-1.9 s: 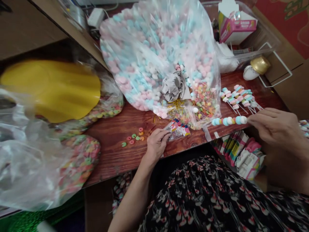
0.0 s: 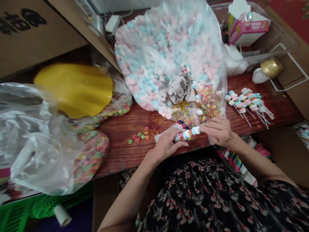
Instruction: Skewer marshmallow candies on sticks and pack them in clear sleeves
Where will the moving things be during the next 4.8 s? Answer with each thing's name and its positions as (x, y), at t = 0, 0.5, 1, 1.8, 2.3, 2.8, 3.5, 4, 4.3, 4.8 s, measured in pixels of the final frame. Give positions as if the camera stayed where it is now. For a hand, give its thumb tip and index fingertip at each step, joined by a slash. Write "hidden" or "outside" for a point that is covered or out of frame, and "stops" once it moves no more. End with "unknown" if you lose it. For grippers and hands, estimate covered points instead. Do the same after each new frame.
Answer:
blue and white marshmallow skewer: (189, 133) (191, 139) (187, 141) (183, 139) (184, 139) (184, 133) (173, 131) (174, 130) (175, 130) (171, 146)
clear printed candy sleeve: (178, 136) (185, 141) (185, 142) (182, 139) (184, 139) (184, 134) (172, 133) (174, 133) (175, 133) (169, 149)
left hand: (186, 144)/(184, 132) (196, 149)/(192, 143) (196, 154)/(195, 136) (191, 145)/(190, 139) (190, 145)/(190, 140) (184, 133)/(187, 132) (171, 126)/(174, 128) unknown
right hand: (206, 131)/(199, 131) (204, 137)/(200, 139) (194, 142)/(192, 142) (196, 137)/(193, 138) (202, 137)/(201, 141) (193, 128)/(189, 131) (183, 127)/(180, 113) (178, 125)/(174, 126) (179, 127)/(173, 128) (179, 129)/(169, 127)

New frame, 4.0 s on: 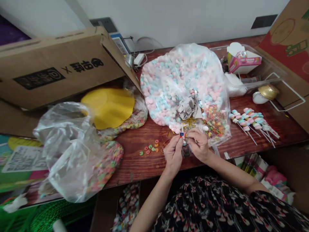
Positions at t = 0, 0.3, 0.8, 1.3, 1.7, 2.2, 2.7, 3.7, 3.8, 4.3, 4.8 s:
blue and white marshmallow skewer: (184, 143) (184, 143) (179, 158) (183, 155) (173, 174) (159, 170) (151, 176) (169, 163) (169, 163) (176, 161) (177, 164)
clear printed candy sleeve: (184, 146) (185, 145) (179, 161) (183, 157) (171, 177) (159, 171) (151, 178) (169, 166) (169, 165) (176, 163) (176, 166)
gold twist tie: hidden hidden hidden hidden hidden hidden hidden (170, 148) (171, 148) (180, 147) (183, 152)
right hand: (188, 138)/(185, 139) (189, 140)/(184, 141) (188, 142)/(180, 140) (191, 146)/(193, 148) (187, 157)/(181, 160) (169, 145)/(171, 148) (171, 139)/(170, 139) (179, 149)/(168, 146) (179, 148)/(170, 142) (181, 149)/(184, 153) (183, 155)/(187, 157)

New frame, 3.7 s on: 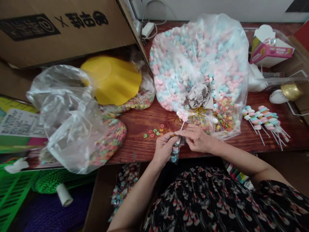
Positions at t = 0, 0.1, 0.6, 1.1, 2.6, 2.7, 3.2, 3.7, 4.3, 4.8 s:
blue and white marshmallow skewer: (175, 150) (175, 149) (183, 148) (183, 152) (191, 154) (189, 139) (198, 139) (154, 177) hidden hidden
clear printed candy sleeve: (175, 152) (175, 152) (182, 150) (182, 154) (189, 153) (185, 137) (199, 141) (152, 178) hidden hidden
gold twist tie: (178, 135) (179, 135) (188, 135) (191, 141) hidden hidden hidden (163, 177) hidden hidden
left hand: (179, 137)/(179, 138) (180, 137)/(179, 137) (188, 137)/(187, 138) (191, 142)/(189, 145) (189, 158)/(185, 155) (190, 147)/(186, 144) (197, 134)/(196, 116) (153, 176)/(159, 175) (183, 143)/(183, 140) (188, 137)/(191, 134)
right hand: (187, 137)/(175, 133) (187, 137)/(179, 129) (189, 137)/(191, 142) (191, 144)/(193, 147) (198, 159)/(200, 159) (198, 146)/(200, 148) (196, 135)/(199, 139) (175, 163)/(175, 166) (216, 138)/(212, 139) (262, 128)/(259, 128)

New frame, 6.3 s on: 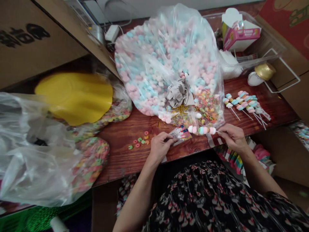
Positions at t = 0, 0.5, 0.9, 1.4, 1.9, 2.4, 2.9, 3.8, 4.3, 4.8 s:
pink and white marshmallow skewer: (202, 130) (198, 132) (193, 133) (186, 135) (187, 134) (188, 132) (192, 139) (191, 139) (190, 138) (187, 139)
clear printed candy sleeve: (178, 135) (177, 135) (178, 135) (177, 137) (180, 137) (181, 136) (185, 146) (184, 142) (182, 141) (176, 143)
left hand: (176, 139)/(174, 141) (176, 139)/(175, 140) (178, 141)/(178, 142) (184, 142)/(183, 136) (189, 144)/(185, 137) (189, 144)/(188, 135) (195, 164)/(184, 155) (196, 151)/(193, 145) (192, 149)/(188, 143) (181, 160)/(186, 136)
right hand: (220, 133)/(218, 134) (216, 134)/(213, 135) (209, 130)/(206, 131) (204, 132)/(200, 133) (202, 130)/(200, 132) (202, 128)/(200, 130) (206, 130)/(204, 132) (204, 135)/(202, 135) (203, 136)/(203, 138) (203, 138)/(199, 137)

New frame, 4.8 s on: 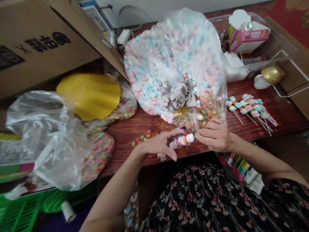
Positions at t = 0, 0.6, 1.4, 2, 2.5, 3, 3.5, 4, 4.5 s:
pink and white marshmallow skewer: (185, 140) (183, 134) (182, 138) (182, 140) (188, 148) (185, 142) (175, 145) (173, 141) (172, 140)
clear printed candy sleeve: (176, 143) (174, 138) (176, 140) (179, 141) (186, 152) (183, 144) (173, 147) (172, 142) (170, 142)
left hand: (179, 160)/(186, 137) (180, 143)/(180, 139) (183, 145)/(183, 142) (185, 146)/(184, 144) (195, 170)/(187, 161) (191, 156)/(192, 144) (180, 163)/(173, 155) (180, 150)/(181, 142) (178, 145)/(176, 140)
right hand: (200, 140)/(197, 139) (199, 129)/(196, 131) (196, 134)/(194, 137) (193, 137)/(195, 139) (197, 145)/(198, 144) (194, 140)/(194, 142) (187, 135)/(186, 140) (182, 135)/(182, 138) (185, 134)/(186, 136)

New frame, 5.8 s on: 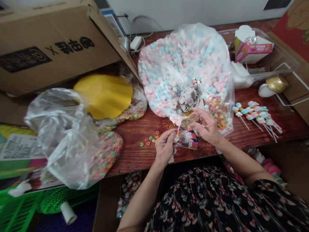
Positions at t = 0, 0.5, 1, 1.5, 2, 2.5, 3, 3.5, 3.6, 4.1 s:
pink and white marshmallow skewer: (177, 138) (184, 143) (186, 144) (180, 162) (170, 163) (156, 157) (149, 160) (174, 154) (177, 154) (190, 149)
clear printed candy sleeve: (176, 140) (185, 146) (186, 148) (178, 166) (168, 166) (156, 159) (149, 163) (173, 157) (176, 157) (189, 152)
gold twist tie: hidden hidden hidden hidden hidden hidden hidden (182, 141) (185, 143) (190, 137)
left hand: (177, 133)/(179, 131) (182, 138)/(184, 138) (187, 137)/(186, 143) (188, 153)/(186, 159) (178, 151)/(177, 159) (159, 154)/(161, 157) (149, 149)/(152, 147) (179, 144)/(180, 144) (183, 143)/(183, 144) (193, 139)/(194, 139)
right hand: (190, 127)/(185, 123) (188, 135)/(186, 140) (187, 132)/(188, 134) (190, 149)/(188, 148) (181, 149)/(179, 150) (164, 133)/(164, 134) (162, 133)/(164, 133) (184, 143)/(181, 143) (187, 144)/(186, 144) (202, 141)/(195, 139)

